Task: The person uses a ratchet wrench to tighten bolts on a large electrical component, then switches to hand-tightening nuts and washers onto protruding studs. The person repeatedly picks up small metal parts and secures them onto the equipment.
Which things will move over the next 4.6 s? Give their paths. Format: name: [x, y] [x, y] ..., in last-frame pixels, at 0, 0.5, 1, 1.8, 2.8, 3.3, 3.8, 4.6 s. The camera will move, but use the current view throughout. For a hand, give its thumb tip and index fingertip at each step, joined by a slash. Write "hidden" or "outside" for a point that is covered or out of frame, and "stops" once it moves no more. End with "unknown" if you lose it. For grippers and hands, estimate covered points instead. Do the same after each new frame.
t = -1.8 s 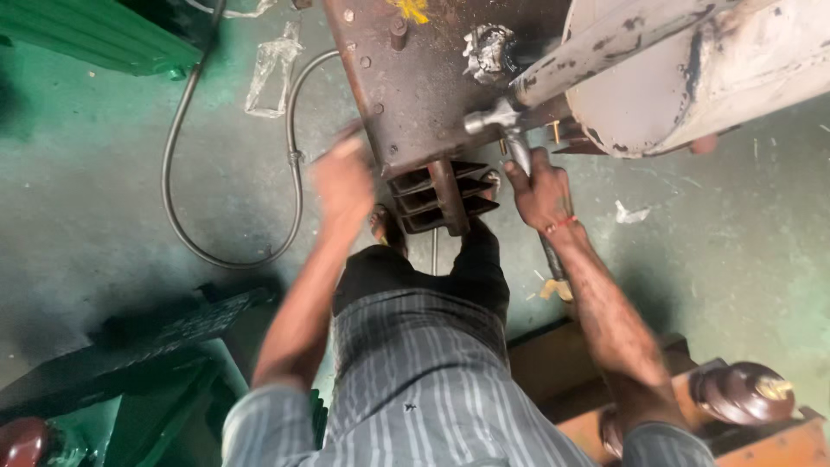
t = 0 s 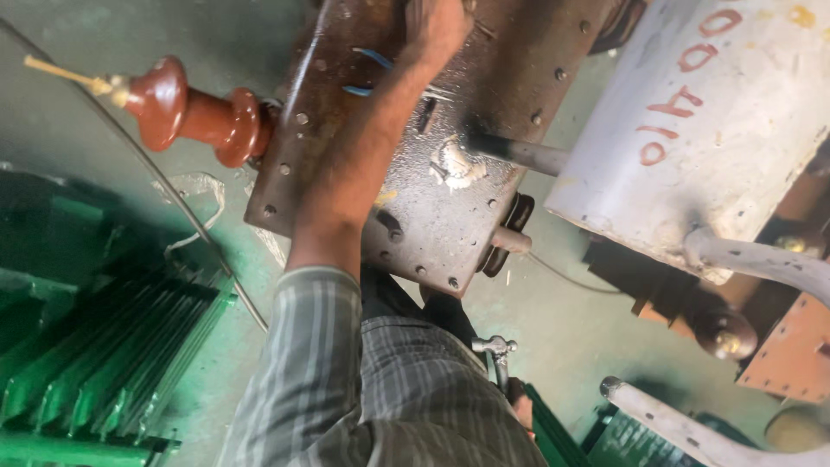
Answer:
steel ball-peen hammer: [501, 372] [491, 379] [520, 364] [474, 359] [516, 328] [492, 302] [495, 361] [541, 347]
right hand: [489, 383]/[503, 379] [478, 388]/[486, 388] [509, 360]/[513, 362] [463, 357]/[485, 342] [497, 325]/[519, 310] [484, 312]/[510, 295] [479, 364]/[503, 351] [534, 356]/[543, 343]

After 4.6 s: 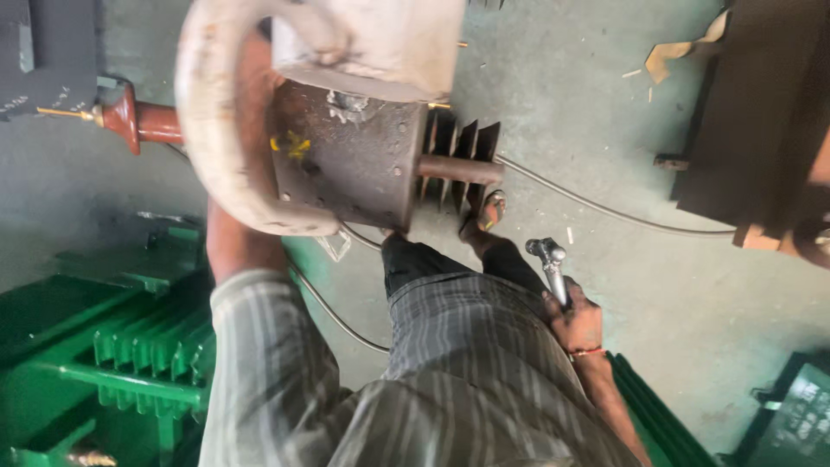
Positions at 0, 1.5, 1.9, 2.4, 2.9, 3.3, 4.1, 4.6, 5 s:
steel ball-peen hammer: [556, 283] outside outside outside outside outside hidden hidden hidden
blue-handled pliers: hidden [428, 10] hidden hidden hidden outside outside outside hidden
left hand: [288, 52]/[268, 41] [418, 73]/[390, 59] [362, 44]/[337, 38] outside outside outside outside outside outside
right hand: [547, 294]/[560, 279] outside outside outside outside outside/[289, 7] unknown

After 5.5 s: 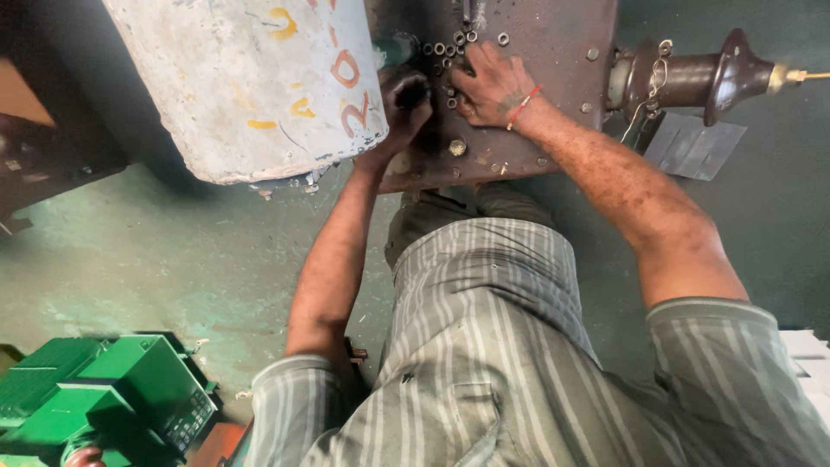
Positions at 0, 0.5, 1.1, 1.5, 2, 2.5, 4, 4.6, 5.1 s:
handful of steel nuts: [418, 99] [422, 136] [428, 178] [388, 214] [350, 203] hidden hidden hidden hidden
steel hex nut: hidden hidden hidden [470, 209] [433, 188] [423, 209] hidden hidden hidden
left hand: [430, 101]/[427, 72] [337, 125]/[363, 112] [414, 151]/[433, 139] [384, 171]/[398, 181] [367, 150]/[374, 174] [373, 153]/[369, 171] [420, 179]/[435, 169] [410, 179]/[433, 169] [407, 180]/[429, 166]
right hand: [466, 99]/[464, 78] [468, 61]/[467, 59] [449, 147]/[438, 138] [464, 212]/[463, 190] [438, 168]/[433, 162] [426, 202]/[417, 199] [429, 157]/[437, 142] [429, 157]/[431, 146] [427, 165]/[437, 149]

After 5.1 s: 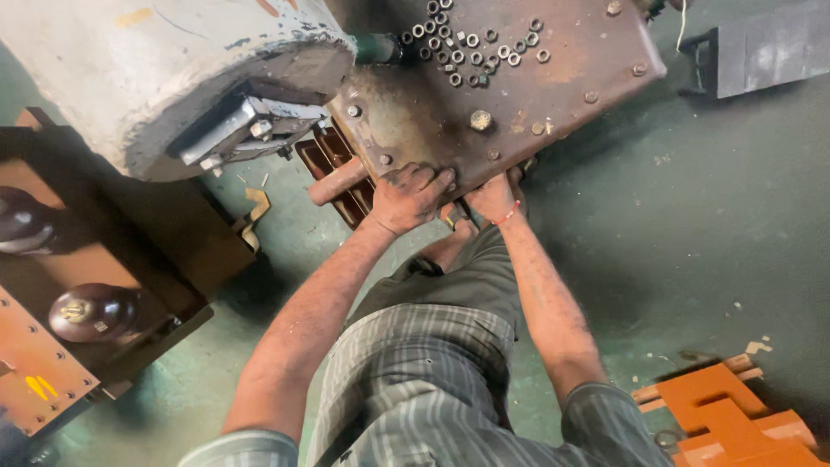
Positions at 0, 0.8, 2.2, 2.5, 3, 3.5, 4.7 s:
right hand: [454, 176]/[456, 155] [458, 187]/[453, 175] stops

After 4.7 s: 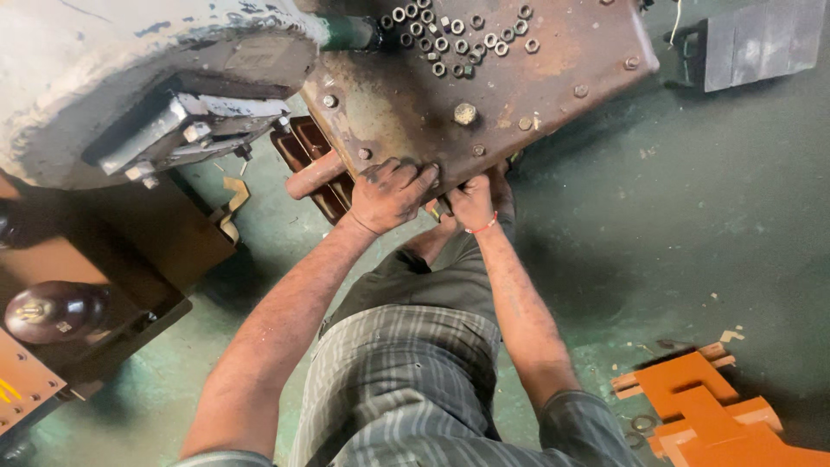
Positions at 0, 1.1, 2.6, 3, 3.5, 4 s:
right hand: [439, 175]/[432, 168] [433, 171]/[431, 160] [427, 195]/[419, 169] [428, 187]/[419, 167] [430, 180]/[420, 166] [424, 185]/[414, 163]

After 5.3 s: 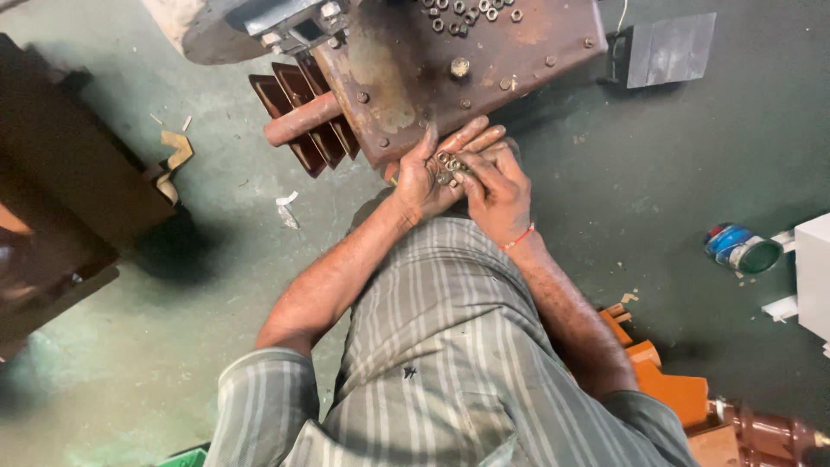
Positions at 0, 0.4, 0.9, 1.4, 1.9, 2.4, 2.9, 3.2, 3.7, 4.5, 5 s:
handful of steel nuts: [449, 169] [485, 148] [503, 107] [464, 105] [460, 125] [468, 126] [481, 93] [490, 70] [519, 101] hidden hidden
left hand: [425, 121]/[487, 122] [453, 103]/[514, 97] [442, 64]/[524, 26] [404, 68]/[481, 34] [408, 80]/[487, 62] [419, 84]/[497, 65] [421, 59]/[445, 94] [464, 27]/[526, 18] [488, 59]/[555, 38] [436, 19]/[446, 55] [512, 81]/[479, 65]
right hand: [462, 174]/[460, 152] [504, 141]/[502, 120] [543, 112]/[551, 70] [512, 130]/[528, 83] [487, 147]/[497, 111] [492, 150]/[494, 128] [536, 145]/[527, 142] [537, 140]/[526, 133] [518, 126]/[525, 86] [522, 153]/[520, 141] [467, 103]/[454, 91]

